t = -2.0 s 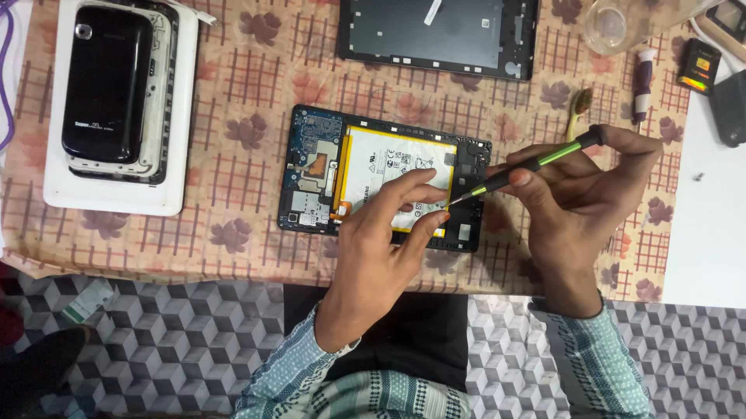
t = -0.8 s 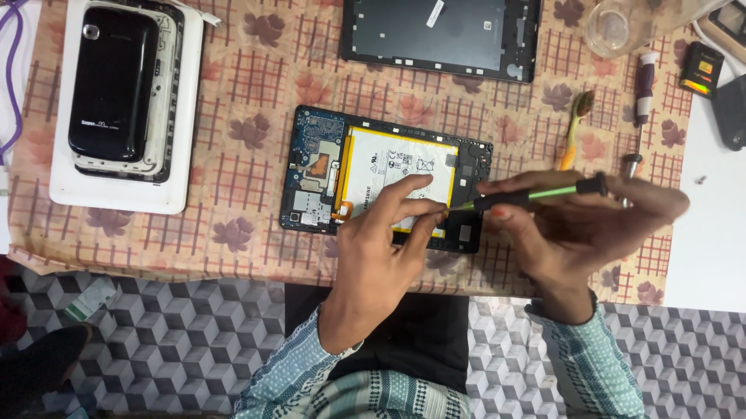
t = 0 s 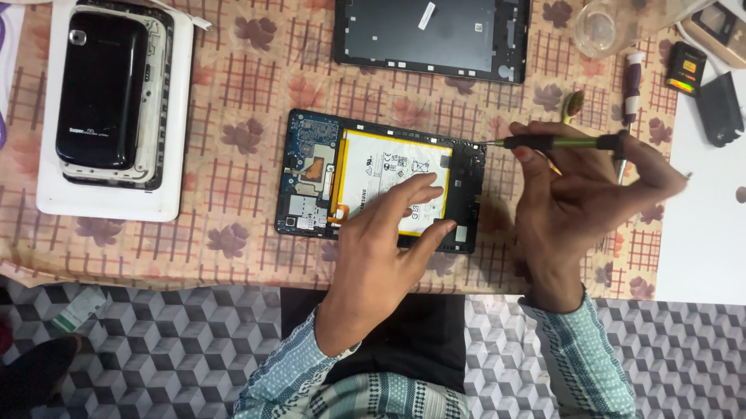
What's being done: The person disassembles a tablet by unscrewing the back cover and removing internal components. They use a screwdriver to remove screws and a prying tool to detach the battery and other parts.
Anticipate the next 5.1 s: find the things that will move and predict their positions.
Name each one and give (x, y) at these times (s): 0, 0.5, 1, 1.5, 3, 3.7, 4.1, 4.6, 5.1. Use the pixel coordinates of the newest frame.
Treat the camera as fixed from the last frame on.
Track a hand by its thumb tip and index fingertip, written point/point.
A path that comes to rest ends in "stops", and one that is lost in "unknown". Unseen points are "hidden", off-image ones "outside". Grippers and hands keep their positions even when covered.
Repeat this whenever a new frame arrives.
green and black precision screwdriver: (552, 142) (533, 139) (530, 140) (514, 128) (513, 111) (497, 112) (496, 116) (504, 116) (507, 108)
left hand: (448, 226)/(430, 177) (447, 227)/(430, 183) (445, 228)/(429, 184) (446, 227)/(432, 183) (449, 230)/(438, 191) stops
right hand: (534, 138)/(602, 148) (515, 136)/(581, 135) (513, 135)/(580, 130) (508, 133)/(571, 120) (487, 128)/(561, 95) (487, 131)/(538, 92) (496, 131)/(542, 91) (499, 133)/(551, 100) (492, 126)/(558, 81)

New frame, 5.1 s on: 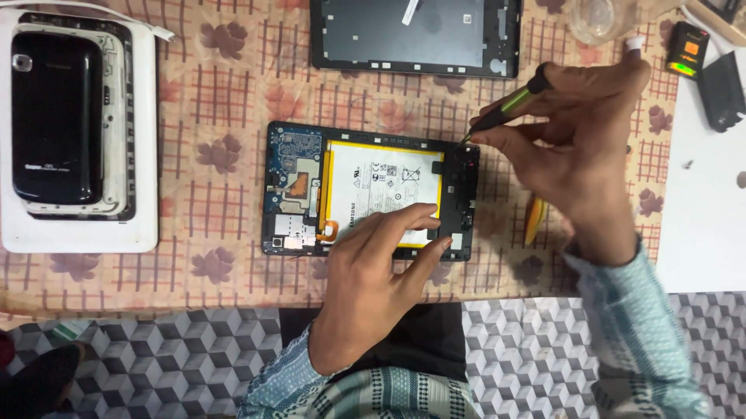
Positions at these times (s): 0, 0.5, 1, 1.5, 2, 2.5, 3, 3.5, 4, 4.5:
green and black precision screwdriver: (506, 107) (515, 125) (505, 121) (621, 121) outside outside (522, 68) (567, 158) (518, 253) (526, 247)
left hand: (442, 244)/(430, 206) (441, 238)/(428, 205) (444, 239)/(431, 203) (444, 250)/(431, 210) (463, 294)/(445, 226) (455, 283)/(443, 221) (443, 266)/(439, 214) (444, 259)/(435, 213) (434, 251)/(433, 225) (430, 238)/(433, 230)
right hand: (489, 126)/(564, 78) (484, 138)/(563, 113) (484, 137)/(564, 107) (578, 115)/(740, 103) outside outside unknown

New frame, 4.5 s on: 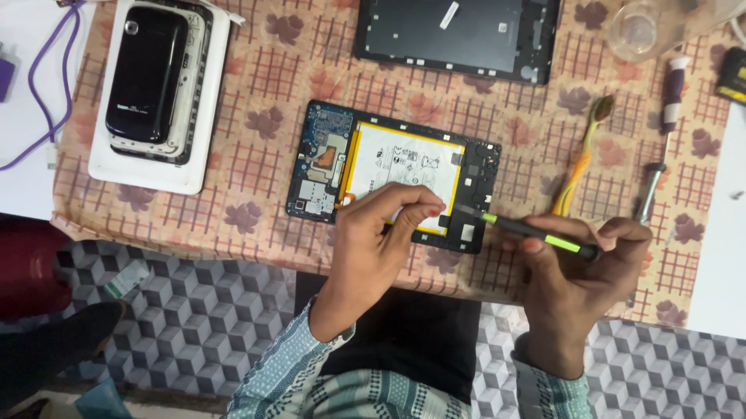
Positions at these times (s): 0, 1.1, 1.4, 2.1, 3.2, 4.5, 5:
green and black precision screwdriver: (532, 233) (623, 327) hidden hidden (535, 277) (494, 253) (515, 245)
left hand: (433, 205)/(435, 198) (437, 199)/(436, 194) (439, 197)/(439, 190) (432, 202)/(433, 191) (440, 241)/(444, 216) (446, 227)/(444, 217) (434, 222)/(430, 213)
right hand: (538, 231)/(597, 236) (597, 330)/(599, 330) (403, 291)/(404, 272) (386, 247)/(391, 233) (475, 277)/(486, 266) (453, 229)/(472, 221) (494, 229)/(504, 199)

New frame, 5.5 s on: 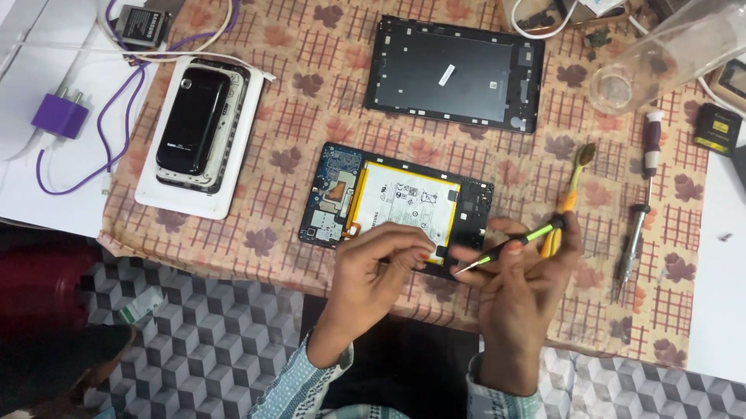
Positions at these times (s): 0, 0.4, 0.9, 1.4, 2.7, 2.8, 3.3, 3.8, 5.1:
green and black precision screwdriver: (514, 244) (508, 249) (525, 264) (512, 280) (494, 255) (495, 256) (566, 216) (528, 189) (523, 184)
left hand: (420, 250)/(427, 244) (434, 252)/(434, 245) (430, 253)/(429, 246) (414, 241)/(416, 234) (405, 239)/(415, 225) (401, 234)/(416, 215) (395, 238)/(411, 224) (414, 251)/(418, 242) (413, 251)/(417, 243)
right hand: (515, 243)/(565, 206) (494, 245)/(571, 231) (509, 257)/(585, 265) (478, 268)/(508, 261) (466, 251)/(548, 258) (468, 250)/(552, 257) (544, 218)/(609, 220) (521, 194)/(560, 185) (520, 197)/(552, 171)

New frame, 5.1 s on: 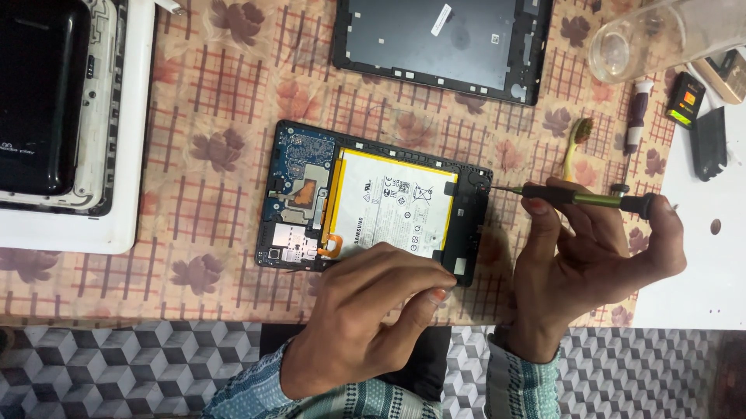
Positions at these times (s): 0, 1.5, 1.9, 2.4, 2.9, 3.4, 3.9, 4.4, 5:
green and black precision screwdriver: (575, 198) (556, 176) (564, 177) (572, 176) (553, 176) (562, 156) (548, 164) (549, 163) (555, 159)
left hand: (438, 293)/(443, 279) (438, 296)/(441, 285) (440, 294)/(444, 285) (439, 287)/(442, 278) (436, 287)/(440, 275) (467, 299)/(451, 251) (453, 282)/(452, 244) stops
right hand: (551, 200)/(643, 211) (520, 168)/(621, 159) (529, 181)/(642, 170) (534, 184)/(642, 177) (523, 183)/(617, 170) (517, 169)/(622, 142) (519, 167)/(632, 137) (517, 168)/(622, 137) (514, 159)/(624, 137)

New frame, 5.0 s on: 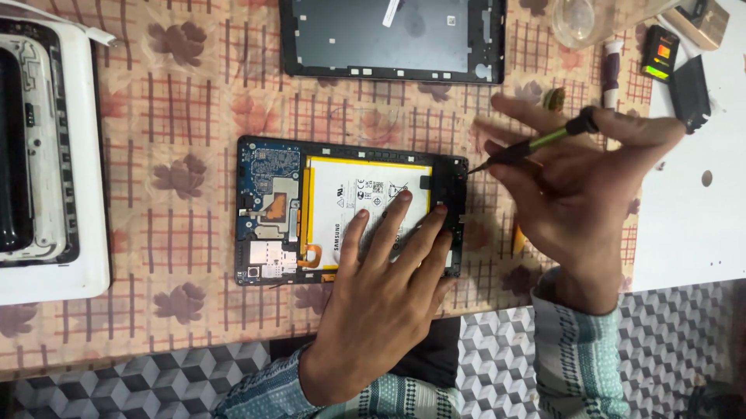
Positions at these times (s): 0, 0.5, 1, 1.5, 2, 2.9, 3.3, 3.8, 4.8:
green and black precision screwdriver: (533, 144) (538, 149) (540, 164) (576, 139) (657, 257) (601, 236) (594, 241) (598, 243) (580, 248)
left hand: (449, 284)/(439, 240) (446, 279)/(439, 237) (448, 288)/(438, 247) (466, 310)/(483, 244) outside outside outside outside (468, 258)/(460, 252)
right hand: (492, 148)/(601, 113) (491, 149)/(606, 124) (503, 169)/(602, 144) (520, 159)/(636, 139) (625, 242)/(715, 260) (585, 233)/(656, 228) (577, 237)/(650, 226) (574, 241)/(653, 234) (566, 260)/(603, 216)

